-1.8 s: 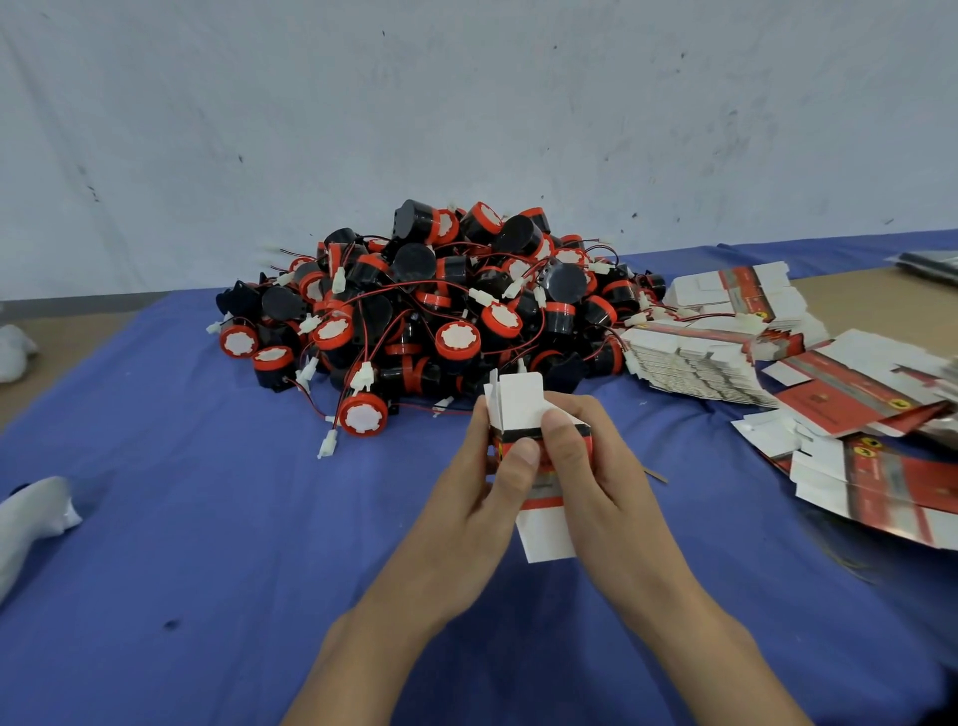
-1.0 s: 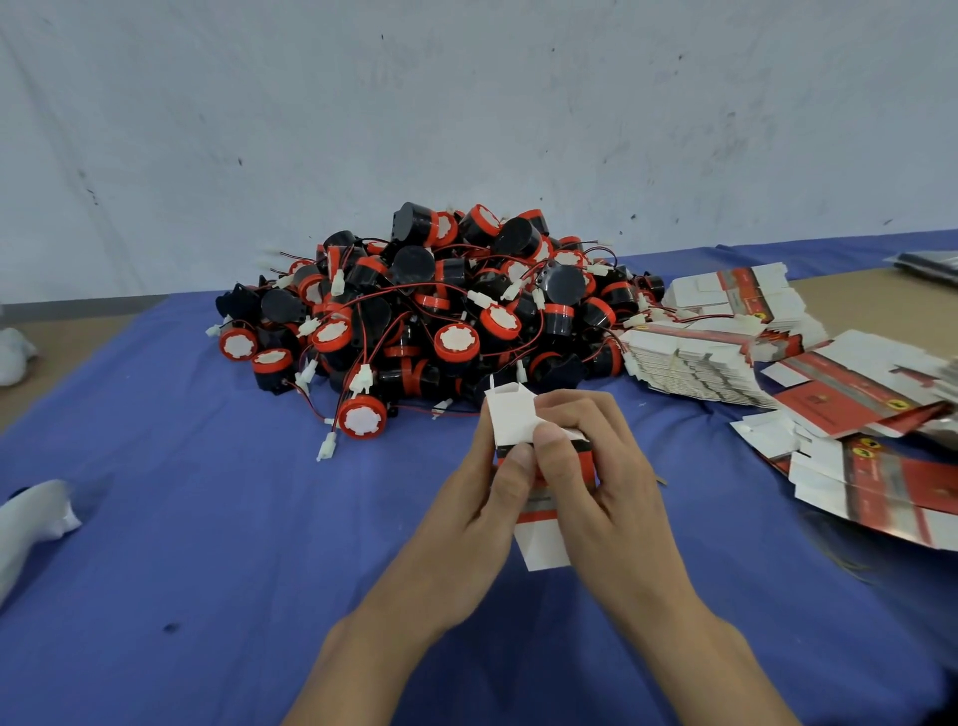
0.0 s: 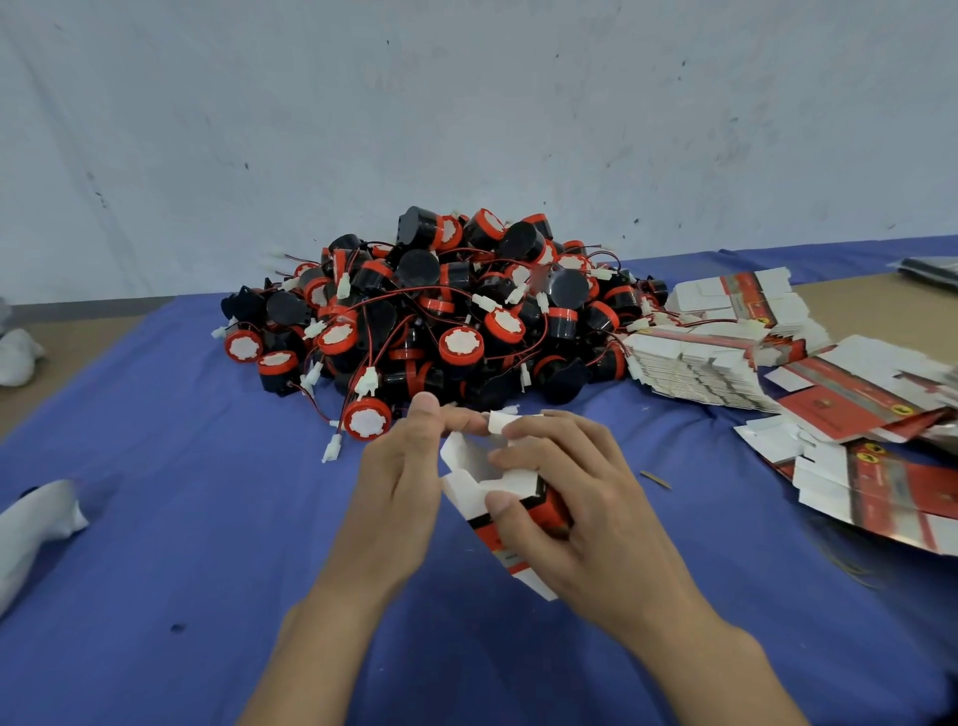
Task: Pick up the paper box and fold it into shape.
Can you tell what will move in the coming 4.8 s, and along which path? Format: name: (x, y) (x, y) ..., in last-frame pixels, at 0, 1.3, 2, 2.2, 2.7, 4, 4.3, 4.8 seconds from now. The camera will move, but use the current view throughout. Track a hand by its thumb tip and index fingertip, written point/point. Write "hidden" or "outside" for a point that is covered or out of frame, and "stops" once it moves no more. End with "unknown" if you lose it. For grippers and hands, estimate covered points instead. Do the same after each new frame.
red and white paper box: (513, 501) (526, 489) (527, 495) (523, 495) (530, 490) (522, 507) (531, 504) (513, 538)
left hand: (415, 395)/(494, 418) (477, 383)/(495, 369) (514, 428)/(515, 405) (515, 429)/(510, 409) (501, 414)/(512, 388) (495, 433)/(515, 393) (491, 421)/(508, 370) (487, 460)/(521, 462)
right hand: (494, 488)/(490, 465) (520, 452)/(506, 448) (522, 458)/(516, 459) (516, 466)/(513, 425) (529, 461)/(522, 409) (512, 477)/(504, 422) (522, 478)/(512, 424) (482, 553)/(481, 478)

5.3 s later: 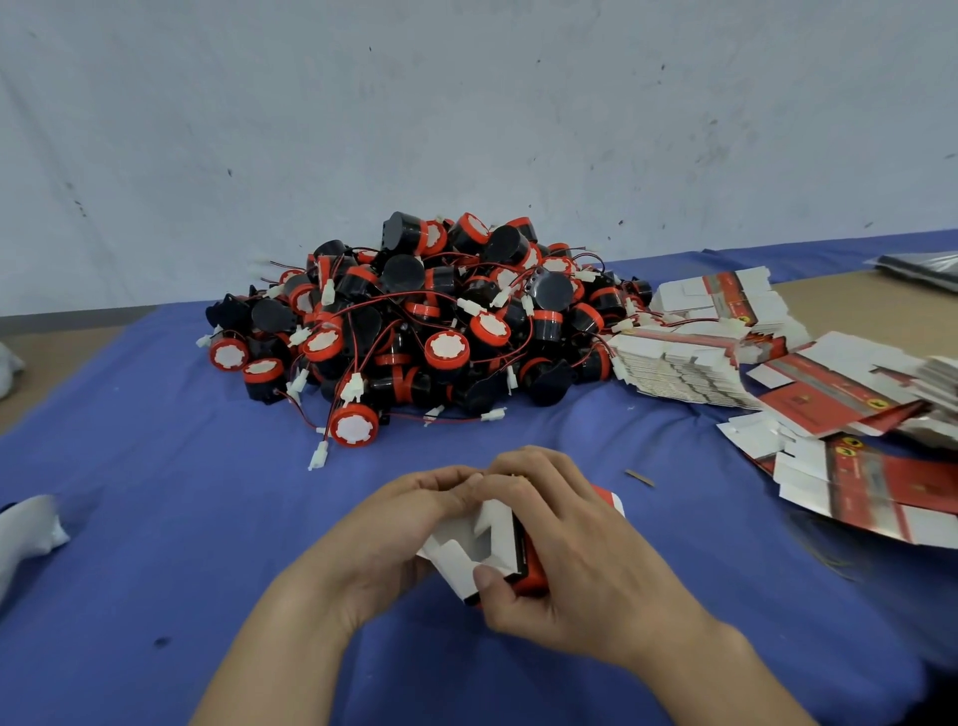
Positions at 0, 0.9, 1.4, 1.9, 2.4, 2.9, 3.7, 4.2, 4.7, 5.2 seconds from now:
red and white paper box: (506, 546) (551, 489) (547, 481) (549, 478) (547, 485) (562, 493) (550, 500) (536, 505) (531, 509) (547, 473)
left hand: (496, 487)/(511, 499) (523, 464)/(538, 429) (520, 454)/(537, 441) (525, 459)/(536, 464) (504, 437)/(500, 390) (499, 432)/(527, 411) (547, 461)/(535, 434) (545, 485)/(545, 438) (538, 490)/(558, 445) (499, 431)/(551, 434)
right hand: (477, 570)/(476, 497) (556, 460)/(549, 421) (541, 446)/(522, 447) (540, 436)/(530, 453) (554, 439)/(535, 410) (574, 469)/(544, 422) (549, 477)/(542, 417) (520, 496)/(518, 429) (520, 500)/(519, 433) (569, 460)/(551, 393)

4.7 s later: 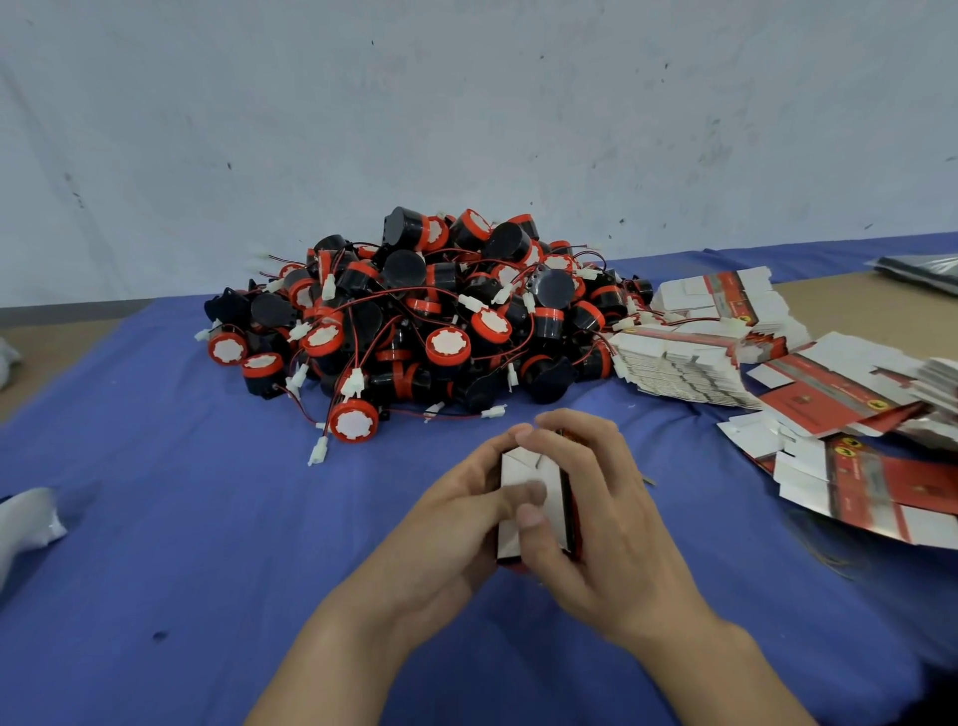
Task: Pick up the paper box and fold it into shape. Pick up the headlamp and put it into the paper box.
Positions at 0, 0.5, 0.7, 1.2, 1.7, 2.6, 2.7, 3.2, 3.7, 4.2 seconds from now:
red and white paper box: (533, 506) (551, 469) (547, 462) (525, 453) (514, 447) (464, 460) (467, 460) (483, 484) stops
red and black headlamp: (353, 419) (353, 419) (353, 419) (353, 419) (353, 419) (353, 419) (353, 419) (358, 418) (364, 410) (381, 405)
left hand: (540, 487)/(560, 443) (501, 428)/(553, 431) (503, 431)/(542, 423) (513, 440)/(505, 383) (512, 441)/(491, 382) (460, 561)/(518, 456) (476, 555)/(529, 475) (352, 424)/(359, 407) (358, 419)/(338, 412) (378, 414)/(354, 405)
right hand: (523, 496)/(523, 430) (572, 457)/(554, 390) (564, 458)/(559, 386) (549, 456)/(527, 401) (538, 447)/(531, 390) (557, 464)/(560, 410) (559, 466)/(569, 411) (558, 462)/(564, 419) (561, 451)/(581, 405) (567, 446)/(587, 401)

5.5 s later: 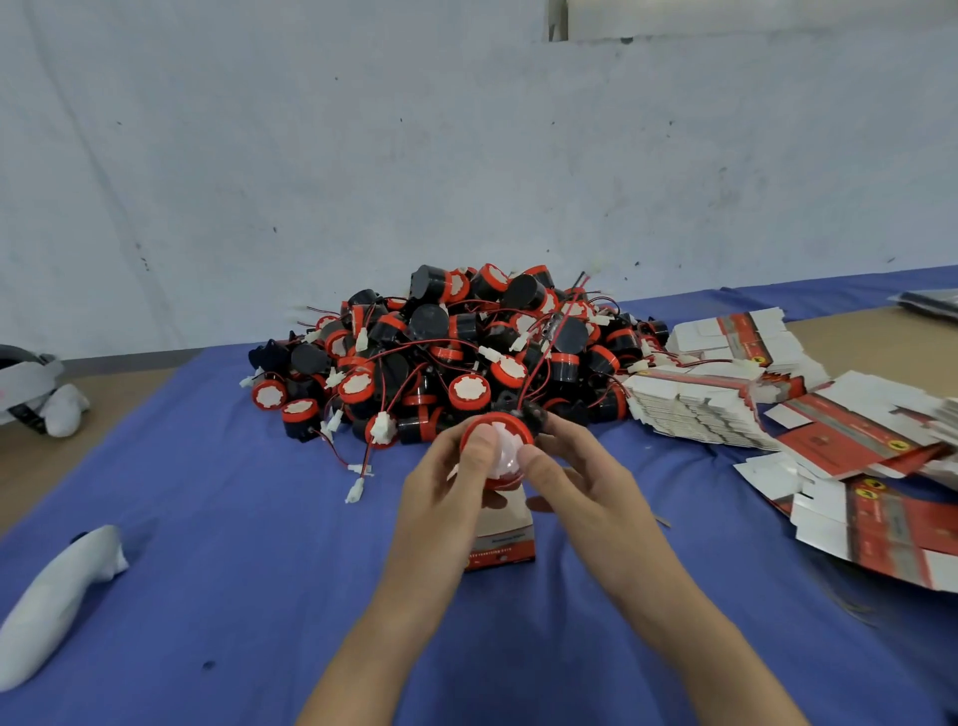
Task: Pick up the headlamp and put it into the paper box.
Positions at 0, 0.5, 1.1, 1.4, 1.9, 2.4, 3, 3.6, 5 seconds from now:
red and white paper box: (497, 527) (497, 527) (497, 527) (497, 527) (497, 527) (497, 527) (469, 516) (478, 518) (467, 528)
red and black headlamp: (498, 448) (536, 491) (540, 489) (559, 454) (531, 437) (469, 451) (475, 516) (478, 520) (467, 524)
left hand: (488, 422)/(510, 422) (489, 456)/(501, 436) (495, 446)/(509, 435) (508, 458)/(533, 439) (514, 448)/(521, 413) (429, 445)/(446, 421) (443, 499)/(457, 516) (450, 504)/(451, 513) (431, 527)/(439, 509)
right hand: (519, 444)/(520, 408) (525, 505)/(518, 431) (525, 490)/(531, 420) (572, 444)/(561, 393) (568, 431)/(554, 399) (498, 536)/(548, 440) (470, 551)/(485, 478) (482, 558)/(471, 500) (469, 550)/(471, 497)

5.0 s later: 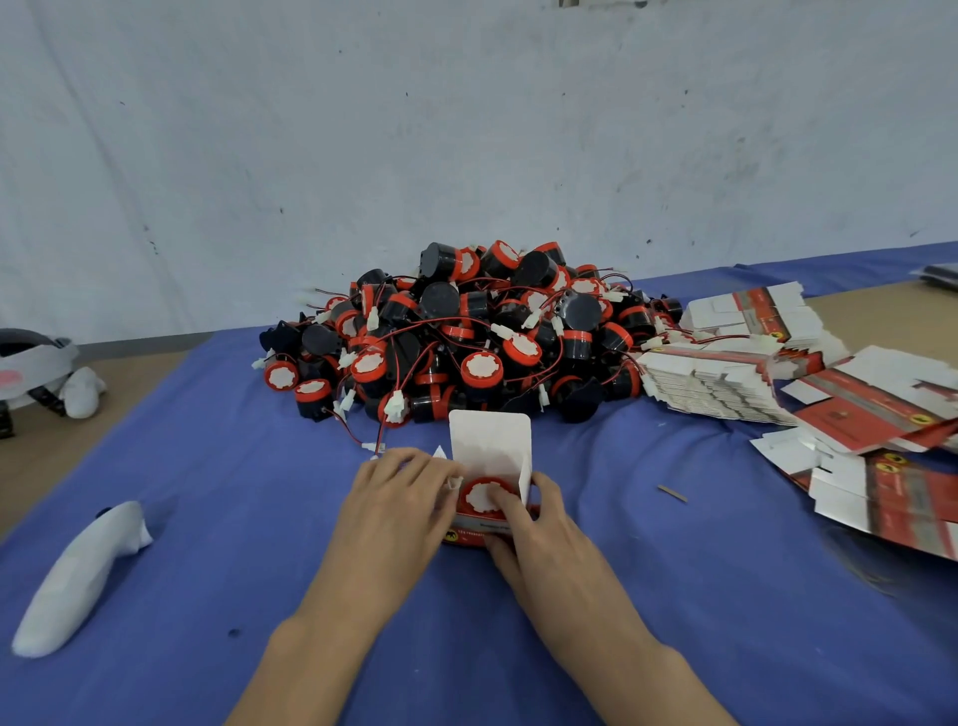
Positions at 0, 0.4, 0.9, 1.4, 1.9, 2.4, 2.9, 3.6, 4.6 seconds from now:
red and white paper box: (486, 498) (484, 499) (485, 499) (482, 502) (479, 506) (471, 507) (474, 507) (471, 509) (471, 516)
left hand: (447, 502)/(456, 484) (451, 502)/(458, 492) (452, 494)/(448, 495) (460, 498)/(445, 512) (434, 481)/(434, 454) (427, 467)/(447, 467) (455, 483)/(453, 468) (446, 495)/(461, 475) (435, 504)/(462, 486)
right hand: (485, 524)/(487, 472) (485, 524)/(485, 473) (485, 524)/(485, 474) (489, 525)/(486, 472) (492, 531)/(478, 485) (531, 474)/(517, 471) (525, 477)/(517, 475) (517, 482)/(511, 478) (519, 489)/(502, 480)

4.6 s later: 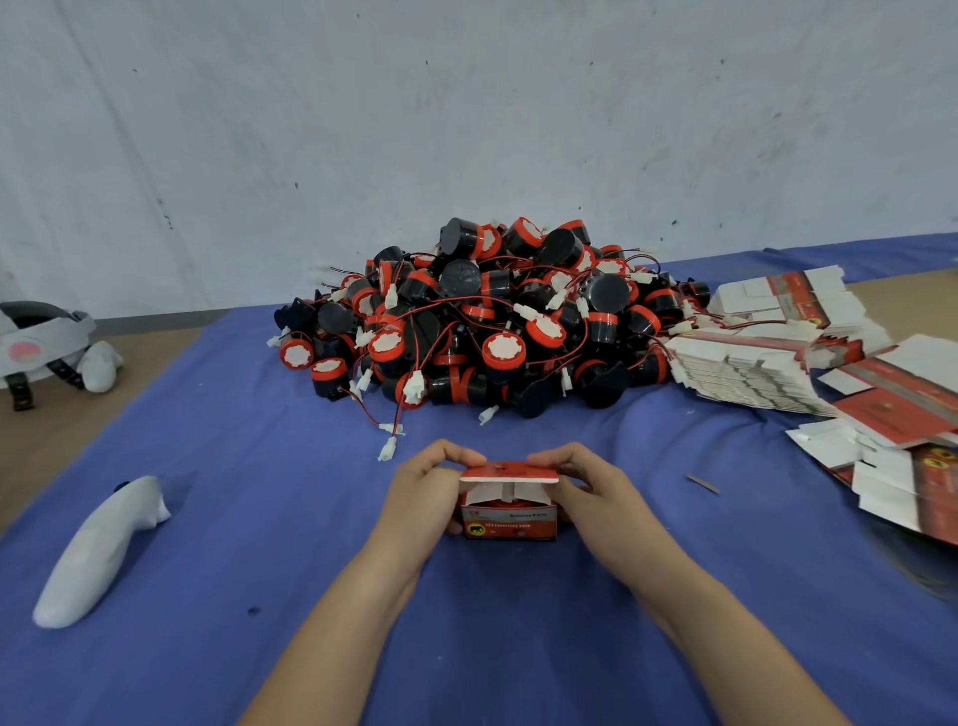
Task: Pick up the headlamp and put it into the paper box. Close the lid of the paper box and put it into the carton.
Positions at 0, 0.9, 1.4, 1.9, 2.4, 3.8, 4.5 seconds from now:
left hand: (456, 487)/(485, 470) (470, 470)/(491, 468) (505, 515)/(504, 470) (510, 515)/(511, 478) (492, 498)/(501, 464) (480, 497)/(486, 495) (475, 504)/(489, 498)
right hand: (544, 475)/(526, 465) (533, 483)/(521, 468) (531, 490)/(517, 463) (519, 524)/(509, 482) (530, 494)/(511, 472) (536, 496)/(508, 469) (538, 505)/(528, 503)

